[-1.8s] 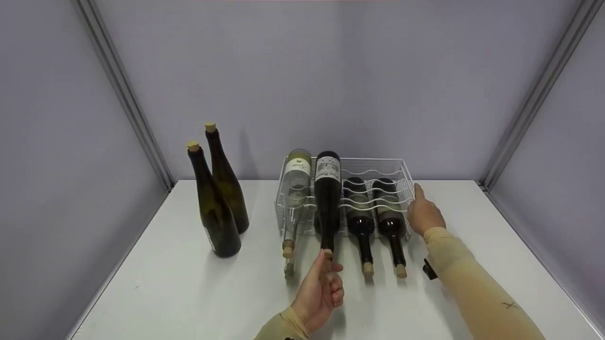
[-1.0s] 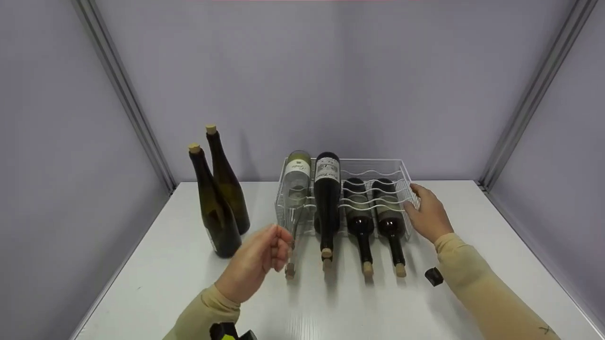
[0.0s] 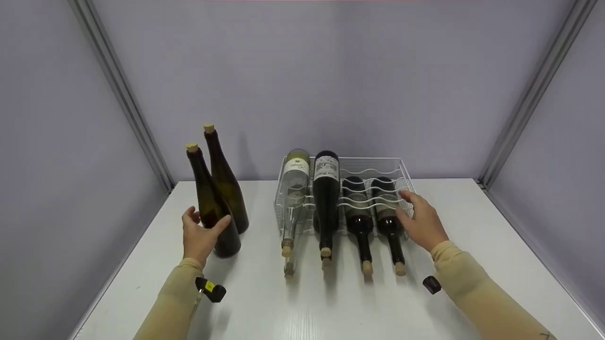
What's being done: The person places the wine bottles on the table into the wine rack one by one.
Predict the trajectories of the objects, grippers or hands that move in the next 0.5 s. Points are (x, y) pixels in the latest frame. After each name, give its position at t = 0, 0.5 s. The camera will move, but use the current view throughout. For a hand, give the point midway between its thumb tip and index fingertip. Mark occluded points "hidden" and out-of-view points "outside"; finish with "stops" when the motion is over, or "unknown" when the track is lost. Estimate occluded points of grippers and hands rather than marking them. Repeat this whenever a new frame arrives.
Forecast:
left hand: (209, 211) (220, 218)

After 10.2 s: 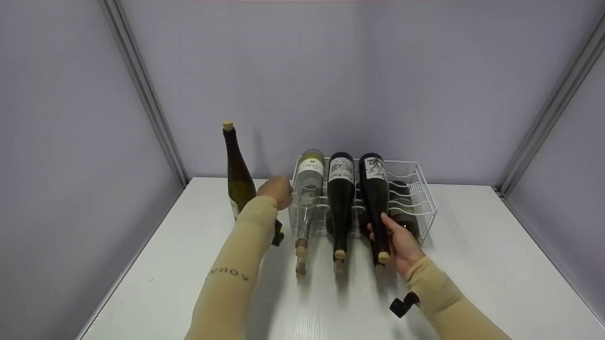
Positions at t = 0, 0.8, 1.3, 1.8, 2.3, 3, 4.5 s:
left hand: (284, 198) (283, 197) (285, 198) (283, 197) (289, 193) (232, 186) (241, 196)
right hand: (376, 217) (376, 216) (378, 215) (376, 217) (382, 217) (415, 222) (414, 228)

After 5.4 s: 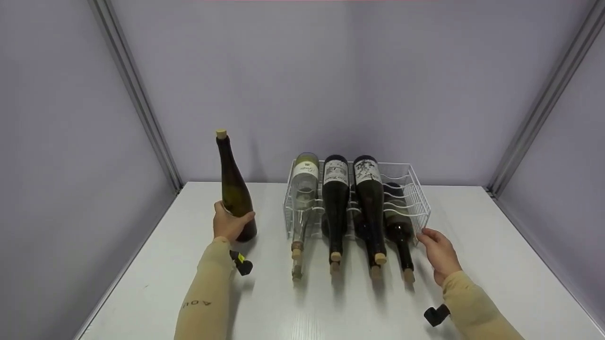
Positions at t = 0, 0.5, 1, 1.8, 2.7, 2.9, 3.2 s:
olive-green wine bottle: (235, 195) (235, 195) (238, 197) (276, 185) (301, 201) (307, 203) (314, 206)
left hand: (239, 207) (239, 207) (240, 208) (263, 199) (283, 196) (290, 197) (294, 196)
right hand: (419, 231) (420, 232) (422, 228) (428, 218) (402, 200) (393, 200) (382, 205)

